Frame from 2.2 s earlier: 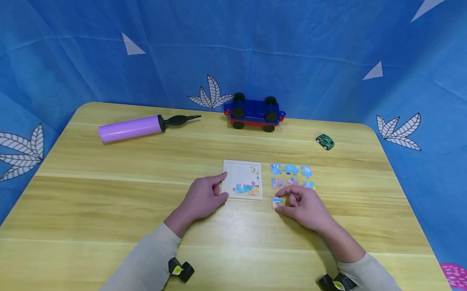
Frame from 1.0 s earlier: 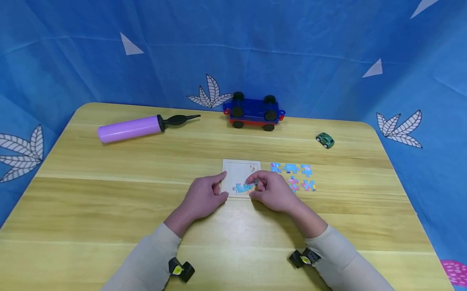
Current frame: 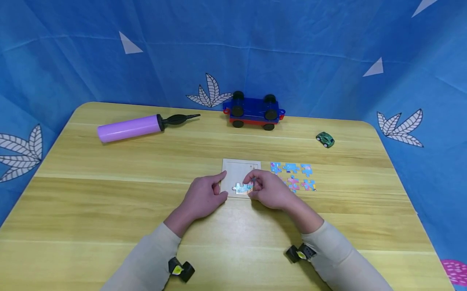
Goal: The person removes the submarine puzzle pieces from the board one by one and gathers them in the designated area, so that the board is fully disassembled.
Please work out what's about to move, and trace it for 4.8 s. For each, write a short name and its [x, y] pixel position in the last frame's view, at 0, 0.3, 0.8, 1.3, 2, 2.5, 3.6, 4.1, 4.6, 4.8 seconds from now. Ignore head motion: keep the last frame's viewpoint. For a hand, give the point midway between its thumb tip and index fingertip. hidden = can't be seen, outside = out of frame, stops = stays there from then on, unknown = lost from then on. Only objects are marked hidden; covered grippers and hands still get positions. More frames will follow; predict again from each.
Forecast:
light blue puzzle piece: [243, 188] [243, 188] [243, 189] [242, 190] [244, 191] [252, 193] [285, 199] [294, 200] stops
right hand: [248, 189] [248, 189] [247, 189] [248, 189] [246, 193] [255, 195] [287, 201] [297, 202] stops

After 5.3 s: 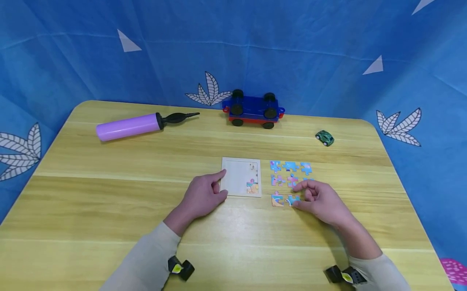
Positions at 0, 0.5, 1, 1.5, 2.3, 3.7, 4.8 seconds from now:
orange and pink corner puzzle piece: [252, 187] [252, 187] [253, 187] [252, 186] [250, 182] [281, 192] [306, 200]
right hand: [293, 197] [272, 190] [257, 189] [255, 187] [252, 183] [282, 193] [309, 201]

